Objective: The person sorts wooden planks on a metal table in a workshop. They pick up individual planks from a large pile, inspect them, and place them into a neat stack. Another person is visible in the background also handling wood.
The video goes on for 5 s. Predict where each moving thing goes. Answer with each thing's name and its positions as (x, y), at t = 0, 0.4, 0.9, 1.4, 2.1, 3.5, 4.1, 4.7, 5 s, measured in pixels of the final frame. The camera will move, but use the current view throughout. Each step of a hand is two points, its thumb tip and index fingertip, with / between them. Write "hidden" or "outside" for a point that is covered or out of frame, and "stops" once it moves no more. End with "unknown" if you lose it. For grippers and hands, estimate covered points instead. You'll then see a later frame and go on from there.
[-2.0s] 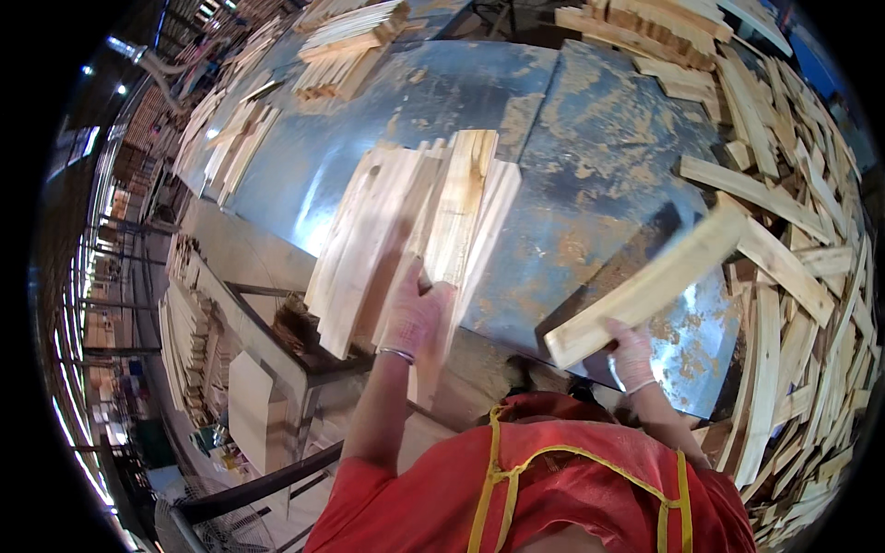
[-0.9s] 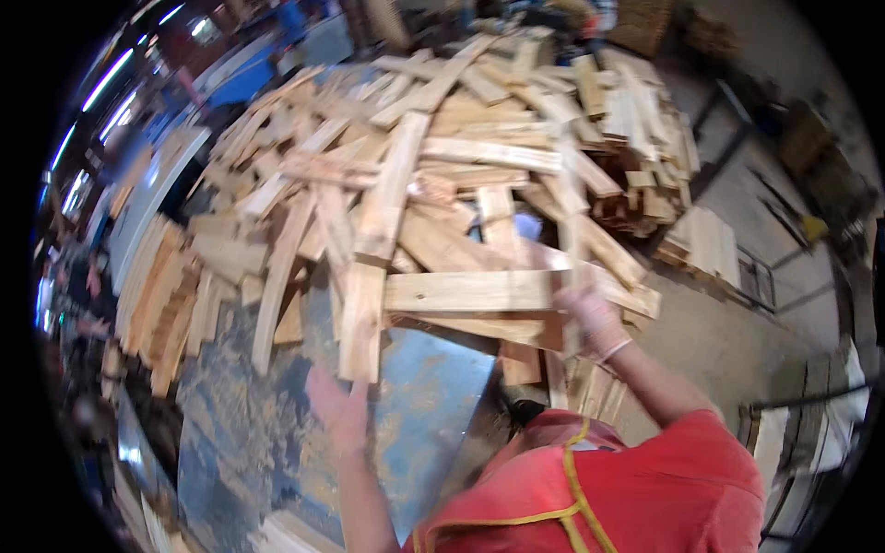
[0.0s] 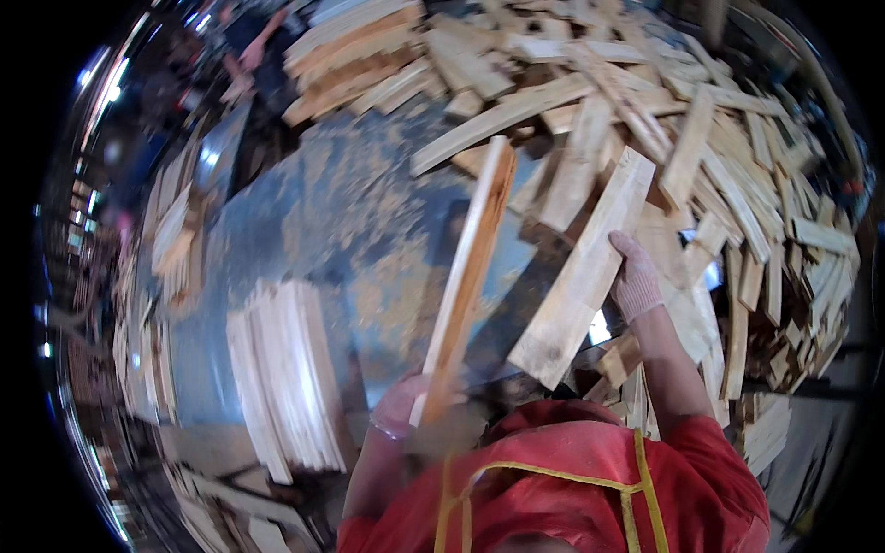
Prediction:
orange-brown wooden plank: (466, 276) (356, 370) hidden hidden hidden hidden hidden hidden hidden
pale wooden plank: (584, 271) (423, 342) (318, 351) hidden hidden hidden hidden hidden hidden
light tan wooden plank: hidden (612, 181) (612, 181) (539, 92) (309, 337) hidden hidden hidden hidden
wide pale wooden plank: hidden (621, 264) (621, 264) (621, 264) (467, 283) (367, 337) hidden hidden hidden
bundle of pale planks: (304, 373) (304, 373) (304, 373) (304, 373) (304, 373) (346, 355) (204, 236) (355, 329) (324, 343)
left hand: (432, 378)/(456, 361) (378, 423)/(379, 395) (355, 420)/(323, 402) (465, 353)/(445, 313) (349, 378)/(321, 362) (309, 358)/(316, 357) (234, 312)/(234, 298) (324, 366)/(326, 357) (301, 374)/(306, 369)
right hand: (608, 237)/(603, 224) (425, 326)/(427, 309) (345, 339)/(348, 324) (568, 190)/(594, 159) (448, 345)/(447, 329) (334, 332)/(357, 303) (253, 292)/(260, 210) (398, 339)/(401, 311) (306, 358)/(336, 331)

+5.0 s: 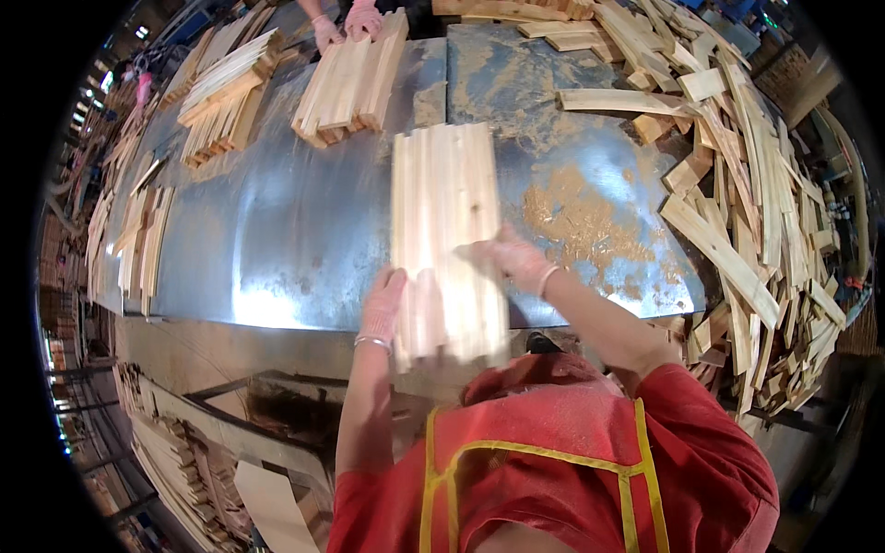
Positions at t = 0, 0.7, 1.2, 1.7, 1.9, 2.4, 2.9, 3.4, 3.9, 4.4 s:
bundle of pale planks: (447, 242) (367, 255) stops
pale plank with small knots: (726, 259) (721, 260) (625, 252) (426, 221) hidden hidden hidden hidden hidden hidden
tan wooden plank: hidden (728, 245) (716, 255) (611, 245) (550, 246) hidden hidden hidden hidden hidden
reddish-streaked wooden plank: (733, 183) (733, 183) (733, 183) (733, 183) (733, 183) (733, 183) (682, 154) (612, 241) (443, 225) hidden
long pale wooden plank: hidden hidden hidden hidden hidden (775, 201) (775, 201) (753, 176) (614, 202) hidden
left hand: (399, 273)/(399, 269) (510, 305)/(499, 269) (609, 291)/(606, 286) (421, 306)/(397, 279) (490, 302)/(458, 268) (416, 285)/(387, 254) (619, 273)/(608, 232) (633, 253)/(633, 246) (442, 293)/(423, 267) (418, 289)/(402, 258)
right hand: (460, 248)/(480, 230) (702, 260)/(709, 233) (714, 282)/(719, 256) (616, 239)/(612, 209) (551, 236)/(551, 221) (653, 191)/(654, 178) (715, 166)/(720, 152) (746, 233)/(763, 219) (622, 262)/(617, 239) (510, 296)/(493, 284)

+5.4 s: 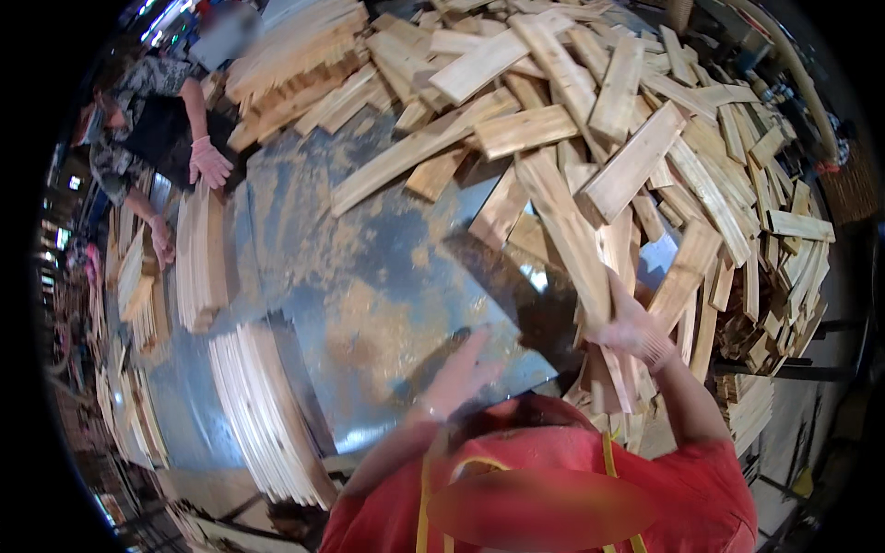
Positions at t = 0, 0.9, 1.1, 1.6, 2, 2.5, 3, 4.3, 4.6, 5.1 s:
pinkish wooden plank: hidden (563, 239) (525, 258) (424, 320) (393, 370) hidden hidden hidden hidden hidden
cream wooden plank: hidden hidden (625, 184) (652, 192) (512, 316) (308, 402) hidden hidden hidden hidden
wide knotty wooden plank: hidden (518, 335) (518, 335) (518, 335) (518, 335) (518, 335) (518, 335) (372, 379) hidden hidden
golden wooden plank: hidden hidden hidden hidden hidden hidden hidden (618, 277) (623, 251) (557, 309)
left hand: (495, 364)/(482, 327) (321, 441)/(290, 424) (363, 419)/(330, 396) (417, 386)/(390, 350) (399, 404)/(397, 375) (337, 442)/(309, 426) (393, 431)/(358, 397) (390, 422)/(382, 414) (335, 444)/(301, 428) (491, 400)/(464, 364)
right hand: (588, 331)/(603, 268) (534, 262)/(568, 251) (484, 310)/(518, 285) (637, 251)/(659, 235) (518, 326)/(506, 317) (332, 427)/(336, 425) (628, 264)/(663, 248) (442, 410)/(443, 376) (633, 257)/(646, 252) (540, 359)/(547, 328)

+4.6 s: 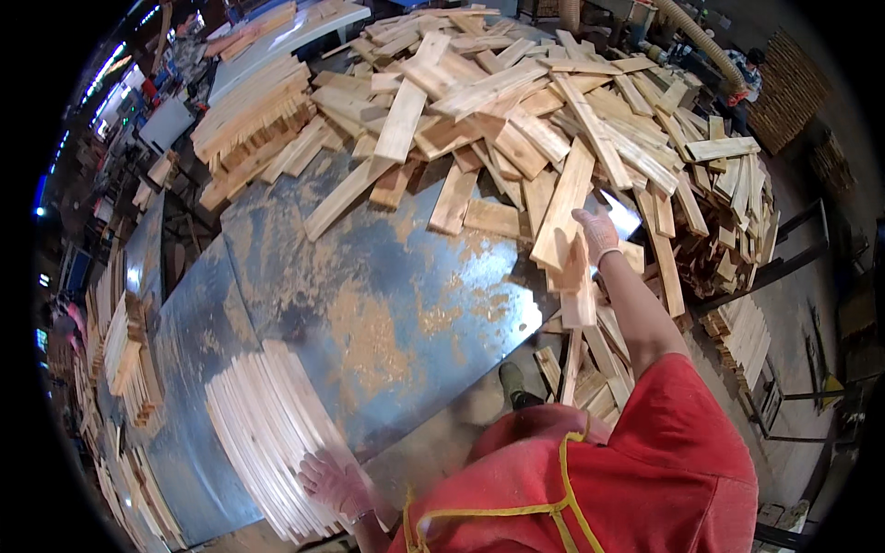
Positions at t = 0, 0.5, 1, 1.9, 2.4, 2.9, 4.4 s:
golden wooden plank: (563, 205) (521, 260) (430, 329) hidden hidden hidden hidden
tan knotty wooden plank: (570, 256) (570, 256) (558, 238) hidden hidden hidden hidden
bunch of knotty planks: hidden hidden hidden (323, 430) (333, 399) (331, 391) (345, 385)
left hand: (348, 463)/(311, 451) (489, 364)/(455, 335) (444, 383)/(448, 372) (335, 511)/(344, 500) (311, 448)/(307, 450) (351, 414)/(310, 415) (318, 416)/(320, 425)
right hand: (574, 209)/(586, 207) (521, 310)/(519, 287) (544, 221)/(554, 202) (332, 437)/(336, 429) (324, 353)/(329, 340) (267, 362)/(252, 356) (372, 330)/(369, 301)

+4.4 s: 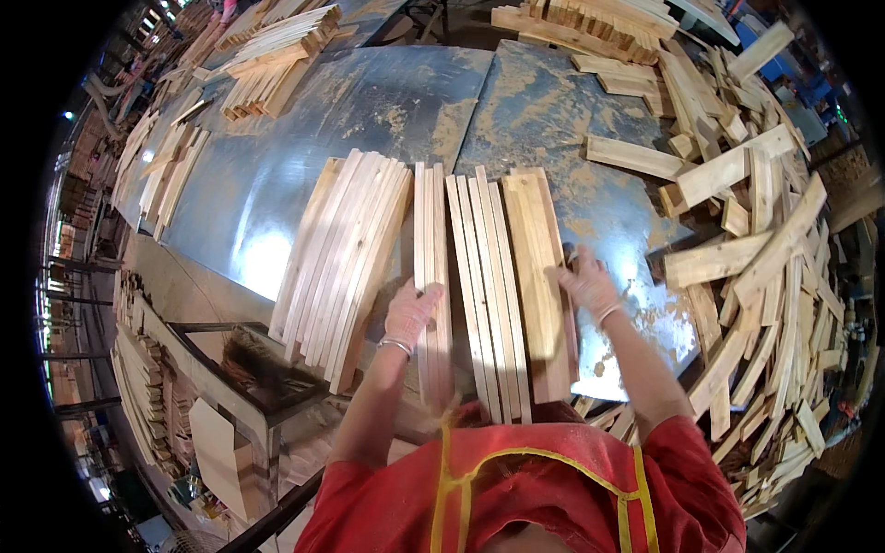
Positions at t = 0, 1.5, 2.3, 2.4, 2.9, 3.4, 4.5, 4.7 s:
bunch of knotty planks: (491, 288) (458, 272) (399, 274) (396, 273) (331, 259) (325, 264) stops
light brown wooden plank: hidden hidden hidden hidden hidden hidden (565, 230) (536, 214)
left hand: (442, 288)/(424, 289) (397, 324)/(399, 305) (440, 341)/(421, 302) (447, 333)/(429, 291) (354, 300)/(348, 271) (293, 274)/(286, 278) (490, 308)/(489, 253) (483, 252)/(488, 202)
right hand: (558, 272)/(576, 249) (517, 332)/(514, 303) (430, 298)/(447, 274) (439, 267)/(457, 246) (360, 235)/(394, 212) (309, 166)/(320, 152) (622, 256)/(631, 242) (696, 304)/(735, 295)

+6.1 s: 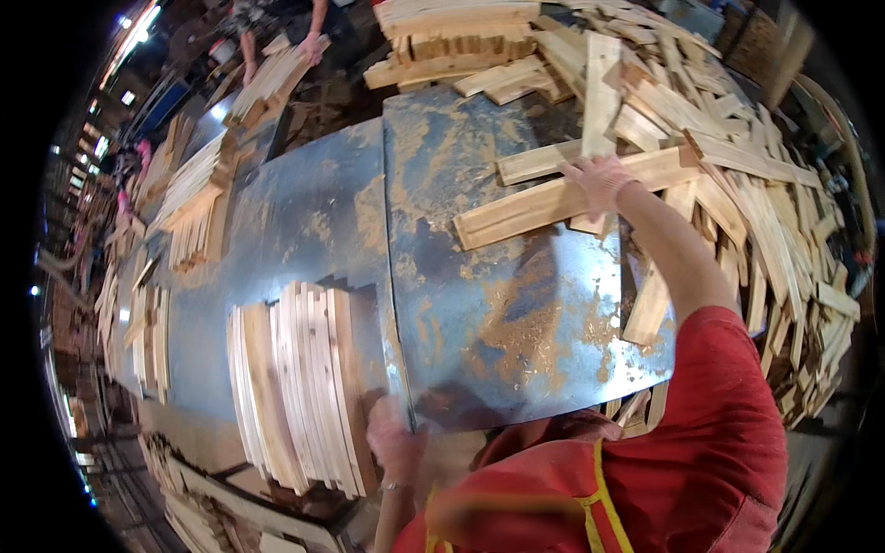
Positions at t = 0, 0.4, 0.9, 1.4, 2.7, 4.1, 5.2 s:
wide grained wooden plank: (574, 198) (510, 282) (458, 358) hidden hidden hidden hidden
light tan wooden plank: hidden (495, 298) (407, 356) hidden hidden hidden hidden
striped wooden plank: hidden (568, 320) (568, 320) (568, 320) (396, 440) hidden hidden
yellowish wooden plank: hidden hidden hidden hidden (668, 289) (601, 303) hidden
left hand: (425, 425)/(403, 399) (512, 358)/(510, 340) (424, 425)/(420, 408) (377, 443)/(342, 425) (453, 429)/(435, 410) (549, 367)/(538, 359) (404, 441)/(384, 425)
right hand: (585, 202)/(556, 155) (517, 296)/(509, 284) (473, 352)/(464, 345) (450, 346)/(430, 304) (456, 419)/(452, 384) (736, 234)/(744, 203) (454, 293)/(462, 268)

